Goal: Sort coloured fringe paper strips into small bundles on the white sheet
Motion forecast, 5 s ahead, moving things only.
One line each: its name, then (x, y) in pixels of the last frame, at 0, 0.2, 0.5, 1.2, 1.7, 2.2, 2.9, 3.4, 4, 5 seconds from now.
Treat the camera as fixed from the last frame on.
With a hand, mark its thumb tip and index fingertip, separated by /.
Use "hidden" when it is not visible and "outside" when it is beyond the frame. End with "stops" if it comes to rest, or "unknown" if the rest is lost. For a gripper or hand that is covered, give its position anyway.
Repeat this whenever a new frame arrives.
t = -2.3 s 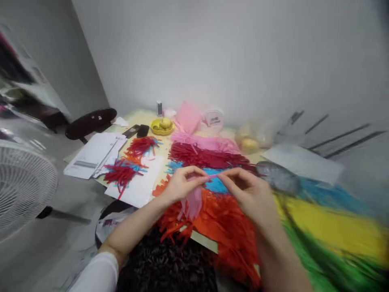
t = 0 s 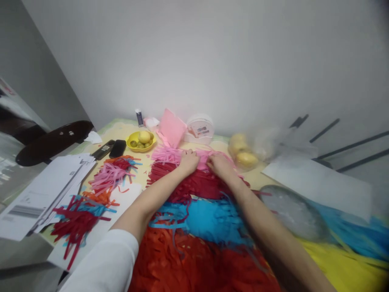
pink fringe paper strip: (202, 160) (198, 157) (181, 135) (174, 226) outside outside outside outside outside outside
left hand: (196, 160)/(197, 160) (195, 150)/(196, 147) (165, 127)/(166, 125) (165, 226)/(169, 216) (147, 276)/(166, 277) outside unknown
right hand: (204, 164)/(205, 159) (192, 170)/(193, 164) (191, 159)/(193, 155) (181, 225)/(169, 203) outside/(211, 289) outside unknown

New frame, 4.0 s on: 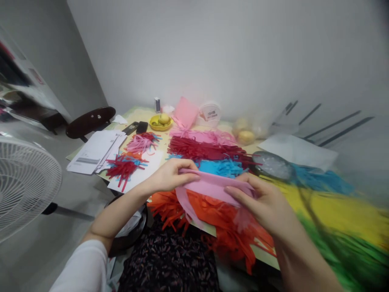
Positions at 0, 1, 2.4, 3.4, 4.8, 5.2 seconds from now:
pink fringe paper strip: (213, 186) (209, 183) (215, 180) (211, 182) (221, 192) (218, 204)
left hand: (200, 178)/(196, 179) (192, 175)/(188, 178) (199, 175)/(200, 178) (201, 177)/(199, 177) (201, 180)/(204, 187) (200, 185)/(209, 187)
right hand: (225, 187)/(233, 195) (232, 194)/(225, 200) (232, 188)/(232, 188) (225, 186)/(226, 187) (229, 191)/(217, 180) (207, 188)/(206, 195)

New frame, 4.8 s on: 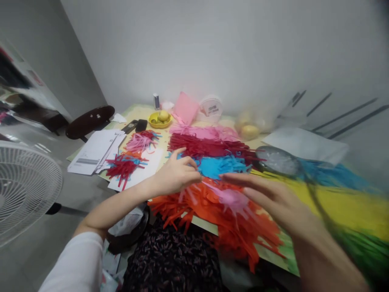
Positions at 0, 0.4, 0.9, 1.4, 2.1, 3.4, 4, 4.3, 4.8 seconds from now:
pink fringe paper strip: (220, 192) (217, 205) (215, 187) (189, 156) (192, 168) (190, 185) (193, 199) (191, 218) (180, 244)
left hand: (199, 180)/(203, 187) (198, 185)/(207, 187) (211, 169)/(217, 169) (186, 132)/(190, 134) (205, 146)/(202, 150) (205, 174)/(207, 176) (210, 182)/(203, 182) (209, 201)/(206, 195) (188, 220)/(191, 214)
right hand: (228, 191)/(216, 179) (205, 189)/(205, 195) (212, 173)/(209, 170) (265, 146)/(265, 148) (270, 148)/(274, 148) (210, 170)/(208, 176) (206, 176)/(207, 183) (207, 195)/(207, 197) (202, 218)/(204, 218)

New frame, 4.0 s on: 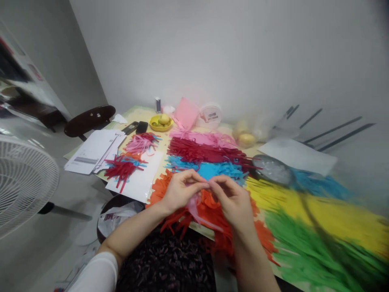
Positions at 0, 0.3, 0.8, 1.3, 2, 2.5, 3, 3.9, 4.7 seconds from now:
pink fringe paper strip: (194, 203) (192, 223) (179, 252) (97, 175) (117, 174) stops
left hand: (212, 186)/(205, 186) (212, 205)/(208, 199) (190, 223)/(192, 218) (115, 162)/(120, 161) (201, 166)/(196, 160) (248, 193)/(241, 191) (269, 195)/(260, 193) (326, 222)/(319, 214) (334, 202)/(335, 202)
right hand: (209, 181)/(209, 187) (210, 199)/(209, 201) (205, 221)/(206, 222) (190, 221)/(189, 209) (283, 206)/(285, 205) (265, 198)/(266, 192) (266, 203)/(263, 201) (334, 227)/(336, 224) (333, 215)/(326, 214)

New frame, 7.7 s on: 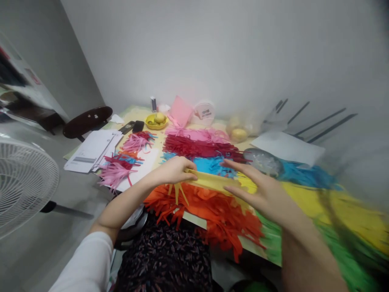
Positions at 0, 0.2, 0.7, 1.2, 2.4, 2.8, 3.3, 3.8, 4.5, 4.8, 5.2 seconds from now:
yellow fringe paper strip: (211, 182) (206, 179) (207, 179) (204, 176) (203, 178) (203, 175) (204, 175) (207, 174) (206, 186) (210, 186) (211, 188)
left hand: (196, 179)/(190, 181) (198, 178)/(189, 181) (197, 176)/(188, 176) (183, 172)/(189, 174) (195, 174)/(189, 174) (192, 172)/(191, 177) (193, 173)/(190, 173) (196, 171)/(200, 174) (204, 187)/(203, 190) (199, 180)/(202, 185) (202, 169)/(205, 170)
right hand: (226, 184)/(222, 165) (212, 181)/(219, 189) (216, 181)/(219, 186) (221, 184)/(218, 183) (216, 180)/(215, 179) (220, 180)/(214, 181) (216, 177)/(217, 180) (218, 179)/(214, 177) (219, 192)/(206, 194) (209, 183)/(202, 185) (204, 174)/(202, 176)

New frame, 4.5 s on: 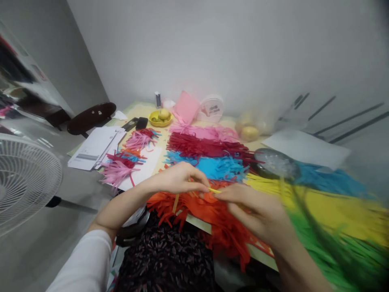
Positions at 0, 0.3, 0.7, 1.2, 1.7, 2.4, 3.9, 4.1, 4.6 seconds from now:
yellow fringe paper strip: (213, 191) (217, 191) (219, 193) (226, 163) (194, 164) (198, 176) (192, 203) (190, 211) (187, 212)
left hand: (210, 192)/(209, 195) (205, 183)/(208, 189) (209, 171)/(212, 173) (213, 138)/(215, 140) (209, 140)/(206, 143) (218, 161)/(216, 162) (204, 191)/(205, 188) (199, 194)/(201, 189) (201, 197)/(201, 195)
right hand: (228, 199)/(213, 201) (216, 188)/(208, 189) (212, 178)/(208, 179) (242, 146)/(238, 147) (258, 158)/(262, 154) (216, 167)/(212, 169) (207, 188)/(206, 189) (202, 195)/(201, 192) (212, 194)/(213, 197)

